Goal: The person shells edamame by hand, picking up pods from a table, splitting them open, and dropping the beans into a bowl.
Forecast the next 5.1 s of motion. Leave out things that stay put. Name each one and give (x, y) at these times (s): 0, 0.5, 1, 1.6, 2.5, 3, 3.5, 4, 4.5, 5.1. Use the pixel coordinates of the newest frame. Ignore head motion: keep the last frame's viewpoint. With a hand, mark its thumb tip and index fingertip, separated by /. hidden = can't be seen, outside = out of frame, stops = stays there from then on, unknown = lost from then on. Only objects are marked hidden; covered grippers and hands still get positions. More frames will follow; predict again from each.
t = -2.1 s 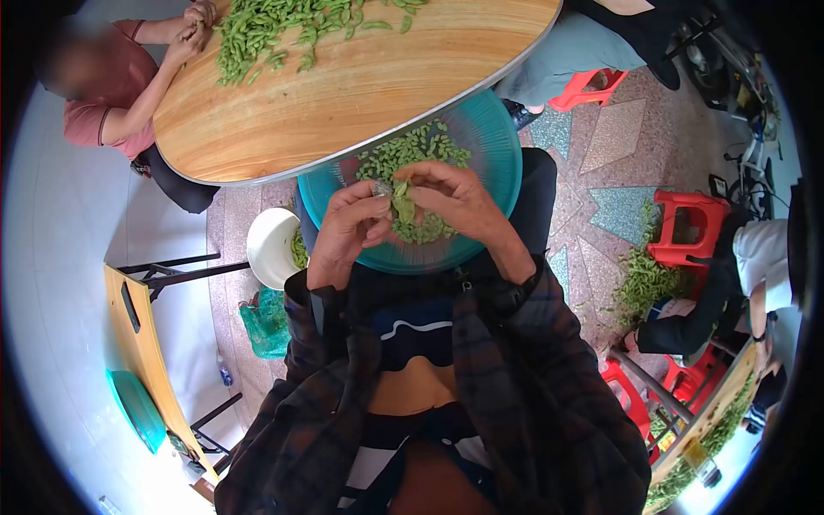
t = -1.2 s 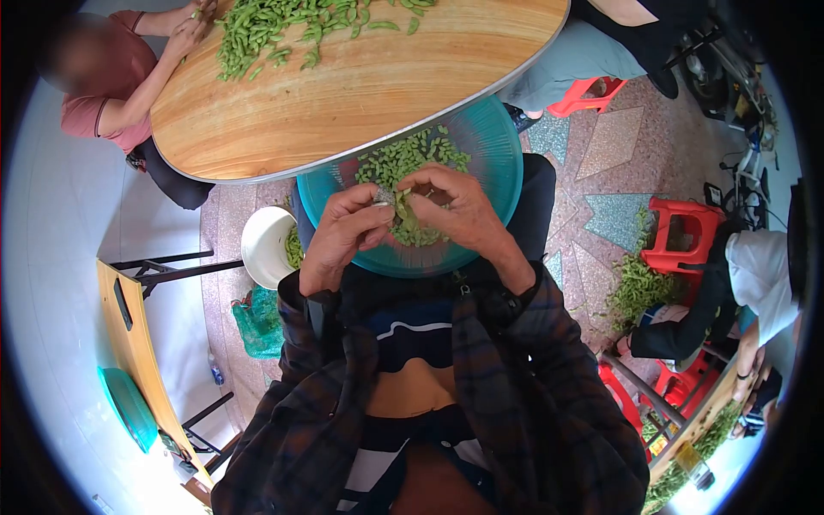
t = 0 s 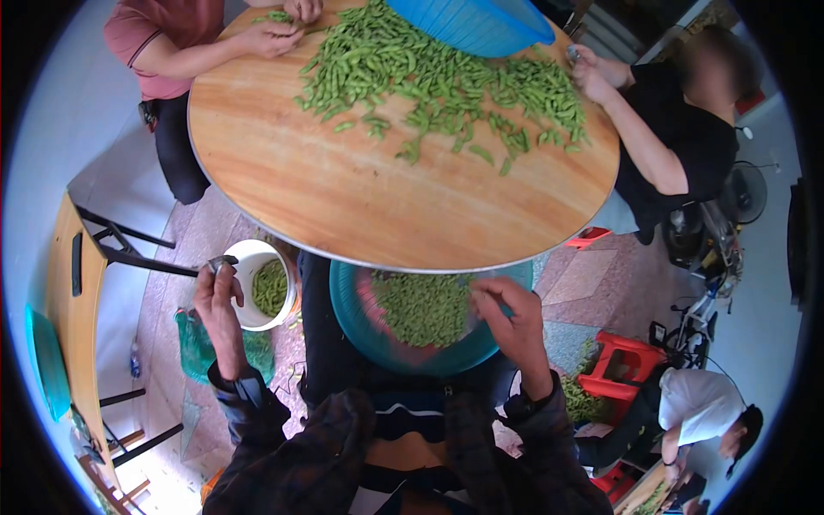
green edamame pod: hidden hidden (423, 131) (396, 159) (408, 173) (410, 183) (410, 190) (409, 197) (416, 201) (422, 218)
left hand: (224, 265)/(232, 265) (315, 196)/(318, 187) (378, 154)/(379, 153) (393, 169)/(398, 173) (395, 182)/(400, 185) (398, 193)/(403, 193) (400, 201)/(402, 204) (406, 211)/(404, 213) (409, 215)/(410, 217) (410, 222)/(413, 223)
right hand: (476, 299)/(472, 288) (446, 130)/(449, 122) (427, 136)/(431, 127) (408, 181)/(410, 156) (415, 191)/(417, 167) (422, 202)/(416, 179) (425, 214)/(418, 182) (436, 226)/(421, 188) (429, 219)/(418, 205) (438, 220)/(419, 219)

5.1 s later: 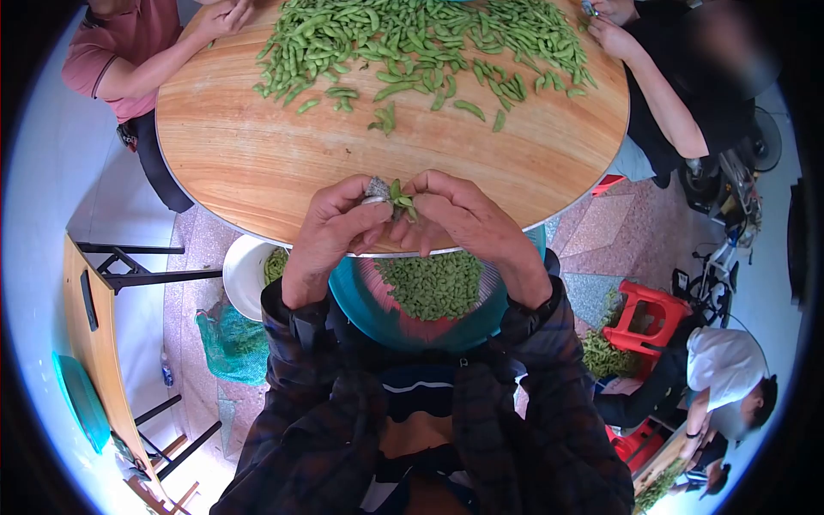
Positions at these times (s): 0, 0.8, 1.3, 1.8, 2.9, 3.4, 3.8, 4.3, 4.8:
green edamame pod: (400, 198) (411, 193) (417, 200) (420, 203) (427, 199) (436, 206) (441, 215) stops
left hand: (386, 206)/(390, 206) (396, 195)/(396, 201) (406, 213)/(405, 212) (412, 218)/(410, 219) (413, 205)/(416, 206) (417, 212)/(418, 214) (432, 226)/(429, 228) (430, 233)/(426, 232) (429, 237)/(429, 234)
right hand: (418, 198)/(399, 198) (432, 200)/(415, 196) (436, 198)/(419, 190) (435, 212)/(417, 205) (448, 210)/(427, 205) (486, 292)/(485, 277) (463, 226)/(454, 198) (458, 230)/(441, 203) (458, 225)/(441, 208)

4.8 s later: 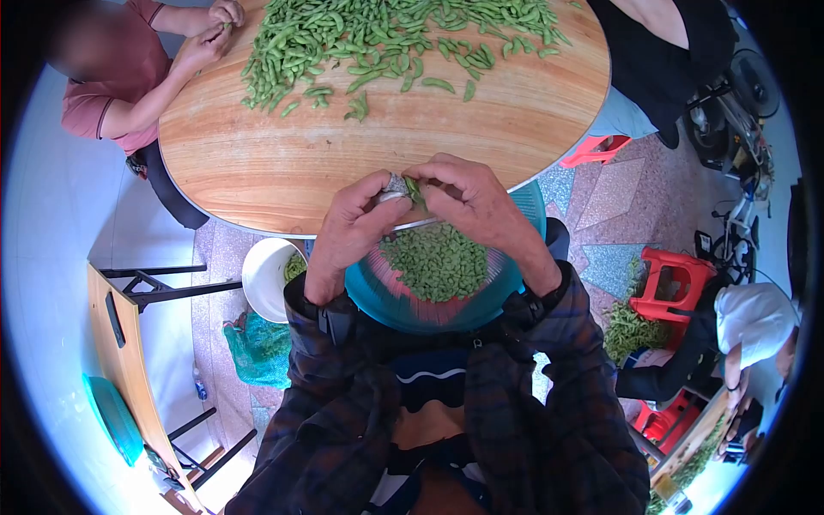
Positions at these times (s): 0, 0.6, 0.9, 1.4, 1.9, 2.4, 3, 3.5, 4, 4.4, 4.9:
green edamame pod: (412, 189) (416, 194) (416, 198) (417, 218) (379, 273) (251, 284) hidden hidden hidden hidden hidden
green edamame pod: (362, 107) (362, 107) (362, 107) (362, 107) (362, 107) (362, 107) (355, 108) (363, 144) (353, 188) (365, 198) (369, 203)
left hand: (404, 206)/(404, 204) (406, 212)/(402, 211) (408, 213)/(406, 211) (408, 232)/(412, 225) (365, 279)/(360, 280) (249, 294)/(253, 300) (241, 274)/(245, 281) (314, 197)/(319, 193) (340, 207)/(347, 202) (342, 217)/(355, 204) (352, 221)/(365, 212)
right hand: (430, 190)/(413, 177) (429, 189)/(415, 182) (424, 195)/(410, 185) (432, 221)/(418, 195) (464, 273)/(462, 259) (465, 283)/(465, 272) (358, 124)/(364, 112) (376, 156)/(375, 145) (370, 204)/(361, 190) (381, 211)/(374, 201) (384, 221)/(376, 208)

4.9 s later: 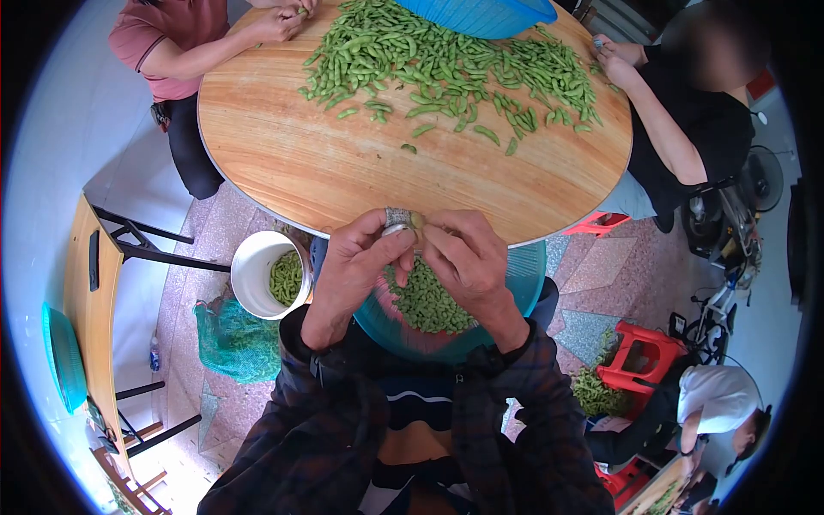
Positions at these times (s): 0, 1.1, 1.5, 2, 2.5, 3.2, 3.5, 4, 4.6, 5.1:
green edamame pod: (416, 223) (421, 229) (425, 227) (433, 235) (441, 242) (439, 272) (419, 276) (259, 280) hidden hidden
left hand: (406, 234)/(417, 229) (418, 245)/(421, 244) (418, 244)/(412, 245) (429, 251)/(418, 245) (433, 249)/(434, 252) (435, 267)/(435, 273) (411, 283)/(411, 287) (251, 283)/(255, 283) (287, 205)/(292, 193) (376, 169)/(381, 166)
right hand: (428, 242)/(431, 228) (434, 252)/(438, 237) (439, 248)/(442, 226) (442, 238)/(435, 227) (463, 239)/(441, 234) (455, 280)/(451, 261) (450, 305)/(452, 288) (462, 316)/(464, 307) (446, 149)/(447, 139) (424, 146)/(427, 135)

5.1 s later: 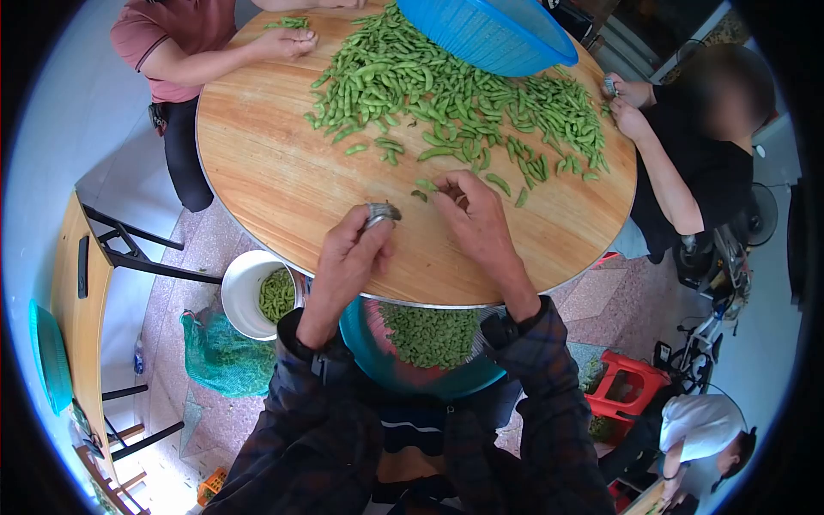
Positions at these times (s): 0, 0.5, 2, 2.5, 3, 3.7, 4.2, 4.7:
green edamame pod: (426, 185) (419, 227) (433, 250) (436, 255) (443, 278) (446, 315) (448, 314) (323, 310)
left hand: (388, 223)/(393, 219) (415, 241)/(418, 241) (432, 271)/(431, 267) (434, 275)/(435, 270) (436, 298)/(442, 290) (444, 328)/(440, 326) (446, 330)/(434, 328) (327, 328)/(330, 323)
right hand: (438, 199)/(442, 187) (437, 249)/(441, 232) (448, 276)/(448, 254) (456, 275)/(447, 256) (471, 281)/(448, 274) (469, 317)/(455, 313) (464, 328)/(453, 317) (466, 349)/(461, 340)

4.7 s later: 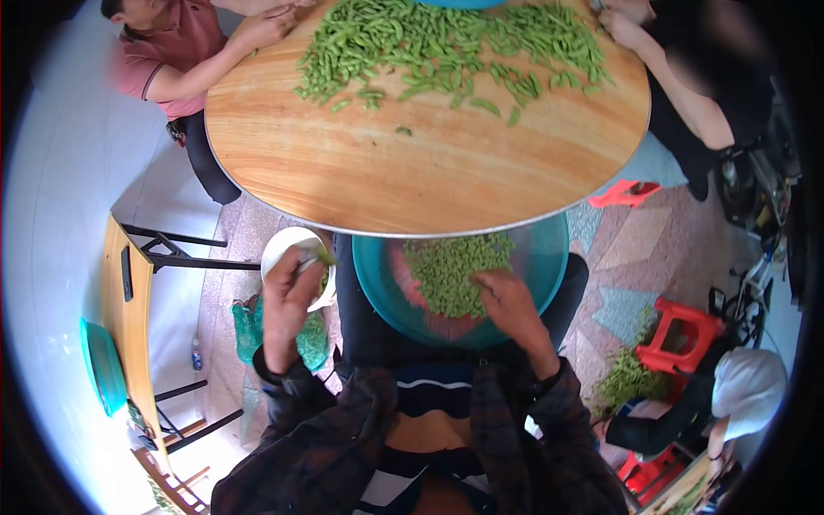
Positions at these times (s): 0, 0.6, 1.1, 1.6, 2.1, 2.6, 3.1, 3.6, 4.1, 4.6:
green edamame pod: (415, 90) (415, 90) (409, 78) (399, 169) (402, 183) (396, 186) (400, 192) (406, 189) (404, 192) (411, 197)
left hand: (321, 268)/(324, 263) (288, 278)/(289, 281) (275, 253)/(276, 253) (371, 187)/(377, 185) (392, 204)/(392, 204) (390, 206)/(390, 212) (391, 212)/(390, 217) (401, 211)/(400, 217) (402, 211)/(395, 222) (404, 216)/(407, 221)
right hand: (482, 287)/(477, 278) (448, 161)/(447, 149) (408, 96)/(406, 84) (402, 158)/(387, 151) (410, 181)/(401, 174) (413, 206)/(405, 176) (413, 218)/(401, 179) (419, 219)/(410, 180) (423, 222)/(412, 185) (425, 219)/(405, 187)

